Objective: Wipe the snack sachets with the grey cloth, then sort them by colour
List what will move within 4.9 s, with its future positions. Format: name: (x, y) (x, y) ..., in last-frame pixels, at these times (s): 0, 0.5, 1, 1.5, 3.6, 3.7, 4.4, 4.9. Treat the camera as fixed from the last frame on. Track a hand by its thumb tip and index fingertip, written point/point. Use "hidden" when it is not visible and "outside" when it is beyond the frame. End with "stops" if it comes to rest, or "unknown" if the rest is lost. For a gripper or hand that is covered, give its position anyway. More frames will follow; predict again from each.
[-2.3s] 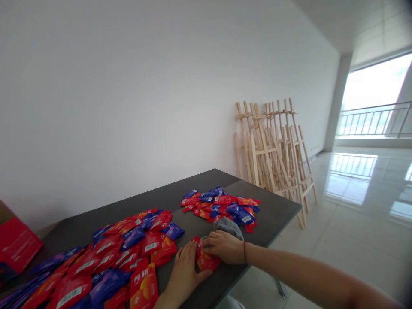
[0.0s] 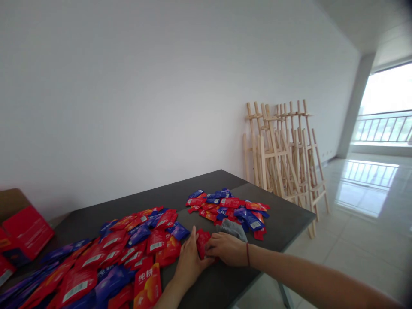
grey cloth: (234, 230) (227, 227) (227, 225) (240, 232) (244, 232) (244, 233) (244, 230) (240, 231)
red snack sachet: (202, 242) (202, 246) (207, 249) (207, 245) hidden hidden (140, 240) (140, 240)
red snack sachet: hidden hidden hidden hidden hidden hidden (208, 233) (210, 279)
left hand: (209, 258)/(194, 228) (209, 260)/(195, 226) (210, 261)/(195, 227) (211, 260)/(197, 228) (202, 200)/(198, 198) (202, 202)/(198, 200) (205, 229)/(202, 223) (189, 286)/(204, 254)
right hand: (212, 258)/(206, 257) (201, 251)/(200, 249) (203, 242)/(200, 241) (228, 260)/(215, 262) (217, 242)/(214, 244) (218, 243)/(214, 244) (222, 241)/(216, 237) (219, 240)/(207, 232)

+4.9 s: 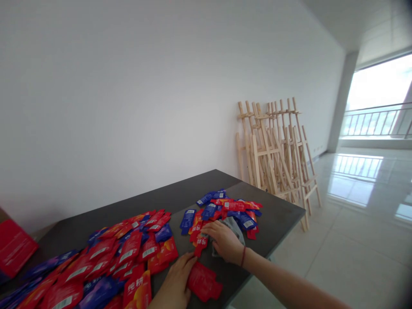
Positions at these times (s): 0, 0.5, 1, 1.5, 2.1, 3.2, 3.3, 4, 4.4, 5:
grey cloth: (233, 231) (231, 227) (226, 239) (225, 240) (231, 246) (228, 245) (224, 247) (237, 238) (232, 242) (225, 242)
red snack sachet: (204, 282) (187, 253) (198, 265) (199, 264) (201, 261) (199, 263) (196, 264) (205, 257) (199, 259) (191, 262)
left hand: (183, 291)/(198, 257) (185, 257)/(186, 254) (194, 272)/(189, 249) (196, 279)/(193, 246) (198, 279)/(193, 246) (183, 275)/(189, 246) (182, 277)/(191, 246) (211, 273)/(200, 243) (204, 260)/(202, 232) (190, 272)/(185, 247)
right hand: (212, 242)/(200, 235) (214, 231)/(205, 226) (202, 257)/(193, 247) (205, 268)/(195, 265) (213, 269)/(202, 267) (207, 278)/(198, 279) (202, 283)/(194, 284) (217, 253)/(206, 248) (216, 256)/(200, 241) (205, 270)/(192, 267)

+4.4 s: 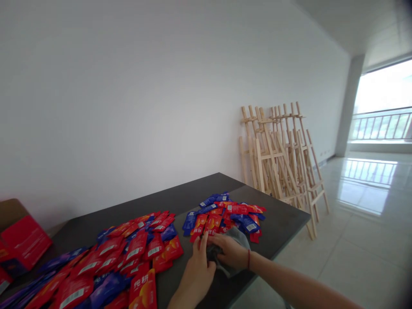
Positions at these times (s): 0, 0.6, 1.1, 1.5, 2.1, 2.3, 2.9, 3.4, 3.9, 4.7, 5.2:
grey cloth: (235, 245) (227, 245) (221, 236) (221, 245) (218, 246) (226, 246) (222, 235) (218, 234) (224, 243) (234, 239) (233, 237)
red snack sachet: (201, 261) (193, 263) (193, 267) (191, 260) (190, 260) (192, 262) (193, 264) (193, 265) (192, 262) (137, 245) (132, 254)
left hand: (207, 262)/(205, 234) (193, 274)/(188, 249) (196, 277)/(186, 246) (197, 282)/(186, 244) (197, 283)/(186, 243) (198, 284)/(185, 243) (197, 283)/(185, 244) (196, 283)/(185, 245) (195, 283)/(185, 244) (143, 251)/(136, 241) (196, 226)/(192, 220)
right hand: (219, 258)/(203, 243) (208, 272)/(195, 269) (193, 254)/(192, 252) (200, 278)/(192, 279) (204, 284)/(192, 291) (217, 278)/(201, 286) (196, 258)/(194, 254) (191, 258)/(191, 256) (207, 272)/(198, 275) (213, 258)/(203, 258) (216, 258)/(204, 257)

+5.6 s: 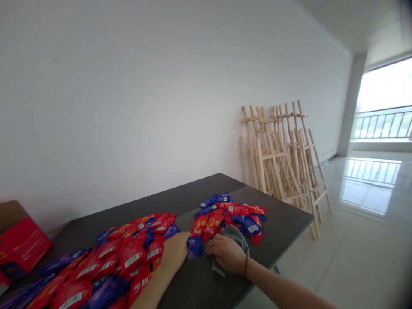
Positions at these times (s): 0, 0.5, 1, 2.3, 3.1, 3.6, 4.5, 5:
grey cloth: (236, 240) (235, 238) (227, 239) (227, 246) (224, 237) (227, 246) (229, 242) (234, 237)
blue snack sachet: (194, 247) (195, 268) (199, 269) (198, 267) (200, 270) (198, 259) (196, 268) (195, 246)
left hand: (185, 241)/(189, 242) (193, 269)/(189, 248) (199, 284)/(190, 246) (201, 293)/(193, 248) (202, 292)/(190, 247) (201, 292)/(190, 248) (201, 290)/(196, 254) (193, 266)/(201, 244)
right hand: (217, 258)/(206, 256) (220, 258)/(204, 254) (201, 259)/(195, 256) (210, 282)/(197, 281) (199, 258)/(193, 254) (214, 279)/(202, 286) (217, 269)/(204, 271) (213, 251)/(203, 248)

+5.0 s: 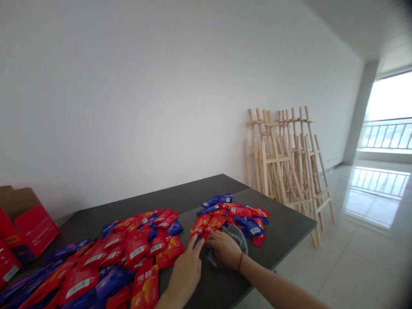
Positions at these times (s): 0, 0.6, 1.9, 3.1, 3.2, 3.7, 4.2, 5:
grey cloth: (236, 238) (235, 238) (221, 236) (225, 235) (226, 234) (228, 235) (233, 241) (235, 238)
blue snack sachet: (198, 243) (207, 256) (193, 259) (188, 249) (189, 249) (194, 252) (195, 252) (208, 245)
left hand: (195, 262)/(203, 241) (197, 274)/(191, 245) (201, 281)/(189, 242) (194, 270)/(197, 265) (195, 269)/(197, 265) (195, 271)/(196, 266) (195, 272)/(196, 266) (205, 264)/(203, 246)
right hand: (214, 249)/(205, 246) (214, 251)/(203, 248) (196, 263)/(192, 262) (202, 256)/(193, 257) (201, 249)/(195, 248) (206, 256)/(199, 249) (212, 266)/(203, 262) (218, 252)/(208, 249)

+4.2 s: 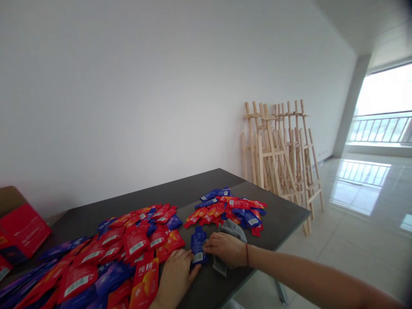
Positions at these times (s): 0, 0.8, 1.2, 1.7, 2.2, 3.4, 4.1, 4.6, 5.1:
grey cloth: (232, 233) (234, 230) (234, 231) (235, 230) (235, 229) (234, 233) (230, 234) (229, 232) (229, 251)
blue snack sachet: (198, 245) (211, 238) (193, 214) (169, 249) stops
red snack sachet: (196, 217) (196, 217) (196, 217) (196, 217) (197, 224) (207, 254) (204, 252) (203, 250) (200, 246)
left hand: (196, 264)/(196, 258) (205, 256)/(203, 239) (174, 238)/(179, 227) (177, 223)/(177, 222) (184, 232)/(188, 229) (210, 264)/(197, 235) (210, 271)/(197, 234) (205, 268)/(194, 227) (202, 268)/(193, 228)
right hand: (212, 257)/(203, 254) (217, 244)/(207, 241) (216, 244)/(206, 241) (216, 244)/(206, 241) (218, 244)/(208, 242) (223, 255)/(210, 254) (217, 262)/(205, 266) (214, 257)/(203, 260) (218, 260)/(209, 271)

